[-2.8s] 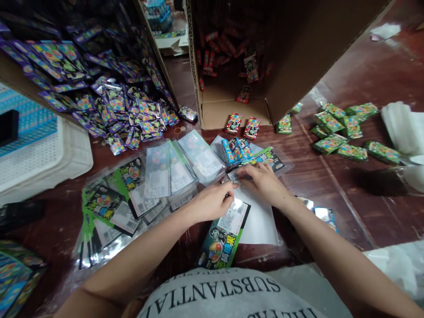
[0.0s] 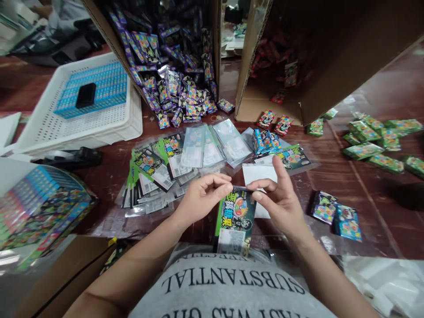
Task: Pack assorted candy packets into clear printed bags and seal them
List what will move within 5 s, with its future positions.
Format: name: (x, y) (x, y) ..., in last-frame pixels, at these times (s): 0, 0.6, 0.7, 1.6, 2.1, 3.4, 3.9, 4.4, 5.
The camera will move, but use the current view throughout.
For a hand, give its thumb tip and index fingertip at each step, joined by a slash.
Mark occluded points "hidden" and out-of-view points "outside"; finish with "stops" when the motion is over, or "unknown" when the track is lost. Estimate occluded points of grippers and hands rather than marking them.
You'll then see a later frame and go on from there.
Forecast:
green and black printed clear bag: (235, 223) (238, 221) (239, 220) (219, 220) (111, 194) (115, 185) stops
green and black printed clear bag: (152, 166) (152, 166) (152, 166) (152, 166) (152, 166) (222, 190) (218, 186) (225, 177) (225, 177)
blue candy packet: hidden hidden hidden hidden hidden hidden hidden (253, 135) (305, 184)
left hand: (230, 187)/(230, 187) (237, 195)/(234, 188) (237, 193)/(234, 187) (203, 194)/(201, 176) (93, 170)/(89, 161) (226, 179)/(223, 174) (208, 172)/(198, 157) (198, 108)/(206, 98) (273, 218)/(268, 166)
right hand: (253, 193)/(276, 157) (262, 190)/(265, 163) (265, 188)/(265, 177) (216, 184)/(213, 174) (165, 191)/(160, 191) (238, 174)/(237, 163) (235, 172)/(234, 165) (253, 149)/(248, 121) (292, 202)/(304, 168)

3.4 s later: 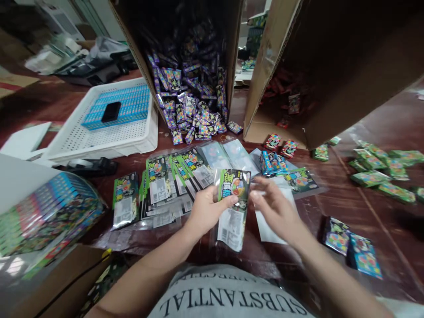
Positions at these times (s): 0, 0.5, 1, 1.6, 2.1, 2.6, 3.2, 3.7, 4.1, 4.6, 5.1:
green and black printed clear bag: (233, 208) (228, 204) (236, 195) (236, 195) (236, 195) (236, 195) (236, 195) (236, 195) (236, 195) (236, 195) (235, 207)
blue candy packet: hidden hidden (262, 156) (316, 208) (260, 206) stops
red candy packet: (289, 148) (289, 148) (289, 148) (289, 148) (289, 148) (287, 144) (317, 176) (310, 208) (306, 214) (300, 232) (298, 222)
green candy packet: (321, 152) (321, 152) (321, 152) (321, 152) (321, 152) (321, 152) (321, 147) (332, 177) (313, 221) (311, 226) (312, 228)
left hand: (237, 198)/(234, 192) (219, 189)/(210, 174) (211, 128)/(218, 120) (284, 242)/(277, 187) (257, 217)/(266, 195) (281, 149)/(281, 137) (309, 166)/(324, 166) (294, 198)/(311, 199) (305, 220)/(304, 189) (294, 237)/(316, 205) (205, 215)/(240, 200)
right hand: (250, 194)/(248, 183) (245, 190)/(244, 184) (261, 168)/(257, 143) (303, 226)/(314, 191) (295, 188)/(303, 155) (285, 154)/(286, 135) (331, 152)/(323, 149) (339, 179)/(334, 168) (335, 219)/(331, 212) (325, 229)/(330, 211) (295, 245)/(305, 196)

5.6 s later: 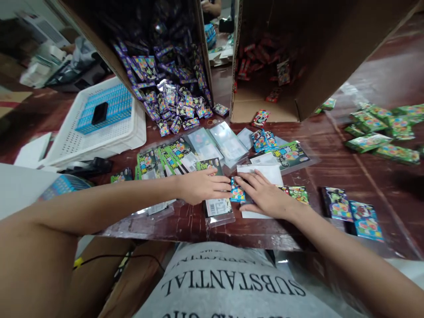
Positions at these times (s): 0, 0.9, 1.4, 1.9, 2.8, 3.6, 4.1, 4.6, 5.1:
green and black printed clear bag: (215, 188) (203, 217) (203, 214) (209, 209) (234, 202) (229, 198) (230, 195) (230, 211) (228, 205)
purple candy packet: (249, 190) (247, 214) (243, 213) (238, 208) hidden hidden hidden hidden hidden
blue candy packet: (237, 189) (234, 217) (229, 213) hidden hidden hidden hidden hidden hidden
red candy packet: (284, 192) (284, 192) (284, 192) (284, 192) (271, 206) hidden hidden hidden hidden
green candy packet: (299, 196) (299, 196) (299, 196) (299, 196) (289, 208) (259, 197) hidden hidden hidden
left hand: (206, 196)/(234, 204) (211, 238)/(219, 202) (214, 233)/(215, 197) (220, 230)/(221, 192) (243, 223)/(247, 188) (238, 215)/(240, 184) (246, 205)/(231, 166) (223, 189)/(223, 180) (220, 176)/(221, 168)
right hand: (238, 208)/(233, 180) (238, 230)/(230, 193) (251, 225)/(239, 192) (237, 231)/(228, 186) (278, 224)/(265, 196) (271, 210)/(257, 182) (259, 204)/(255, 165) (247, 188)/(254, 175) (246, 184)/(245, 176)

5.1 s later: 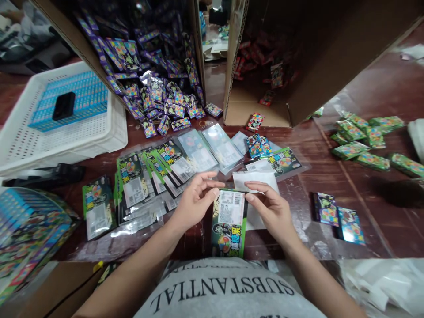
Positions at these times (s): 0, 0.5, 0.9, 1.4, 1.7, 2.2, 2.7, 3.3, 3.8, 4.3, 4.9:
green and black printed clear bag: (229, 223) (232, 220) (235, 222) (240, 221) (237, 218) (237, 216) (236, 215) (241, 215) (236, 223) (205, 182) (219, 232)
left hand: (219, 190)/(220, 179) (226, 191)/(229, 191) (232, 189)/(231, 191) (241, 194)/(240, 195) (239, 189)/(240, 187) (238, 188)/(240, 186) (236, 187)/(238, 185) (236, 192)/(237, 190) (239, 196)/(237, 195) (171, 189)/(164, 159) (215, 209)/(214, 197)
right hand: (247, 197)/(246, 189) (252, 199)/(252, 185) (247, 192)/(248, 193) (255, 175)/(249, 177) (245, 173)/(241, 169) (240, 173)/(236, 167) (240, 175)/(241, 178) (250, 190)/(240, 164) (244, 195)/(243, 169) (250, 201)/(268, 168) (232, 208)/(242, 173)

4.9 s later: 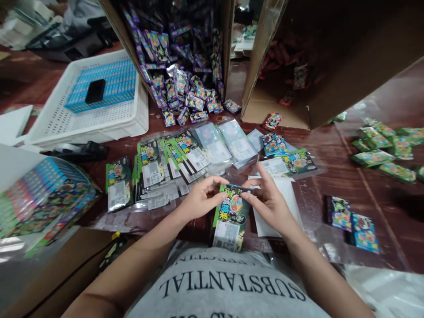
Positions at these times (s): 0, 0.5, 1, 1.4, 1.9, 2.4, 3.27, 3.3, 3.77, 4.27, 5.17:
green and black printed clear bag: (231, 217) (228, 217) (229, 219) (229, 221) (229, 227) (217, 226) (216, 228) (217, 227) (127, 186) (110, 184) (110, 184)
green and black printed clear bag: (150, 163) (150, 163) (150, 163) (150, 163) (150, 163) (150, 163) (150, 163) (150, 163) (150, 163) (156, 183) (212, 221)
left hand: (228, 195)/(228, 185) (221, 186)/(222, 179) (227, 188)/(225, 188) (226, 200)/(226, 193) (227, 202)/(227, 197) (201, 208)/(203, 201) (203, 204)/(205, 198) (202, 205)/(204, 199) (101, 165)/(102, 163) (138, 161)/(140, 156) (226, 226)/(232, 201)
right hand: (245, 197)/(258, 165) (244, 194)/(260, 163) (238, 187)/(248, 163) (254, 197)/(248, 179) (235, 200)/(237, 194) (214, 201)/(211, 200) (212, 201)/(212, 194) (213, 202)/(213, 195) (162, 190)/(153, 170) (167, 202)/(138, 199) (240, 210)/(245, 212)

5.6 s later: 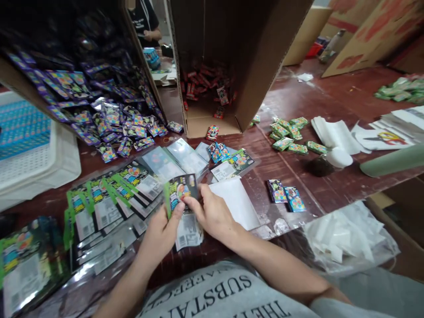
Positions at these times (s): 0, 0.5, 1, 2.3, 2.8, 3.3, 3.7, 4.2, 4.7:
green and black printed clear bag: (184, 210) (187, 222) (186, 222) (184, 234) (187, 221) (184, 201) (184, 211) (190, 213) (174, 244)
purple candy packet: (276, 191) (276, 191) (276, 191) (276, 191) (276, 191) (276, 191) (272, 194) (277, 191) (227, 222)
blue candy packet: (294, 199) (294, 199) (298, 196) (262, 194) (262, 194) (262, 194) (265, 190) (267, 187) (208, 230)
left hand: (184, 204)/(185, 200) (177, 214)/(165, 191) (191, 235)/(209, 233) (191, 217)/(189, 212) (174, 193)/(183, 199) (169, 195)/(175, 198) (179, 195)/(177, 188) (191, 227)/(193, 196) (171, 265)/(180, 223)
right hand: (186, 198)/(192, 190) (280, 217)/(275, 169) (297, 210)/(290, 178) (193, 214)/(191, 207) (195, 205)/(200, 211) (192, 228)/(200, 231) (257, 213)/(256, 177) (272, 201)/(266, 177) (216, 251)/(202, 218)

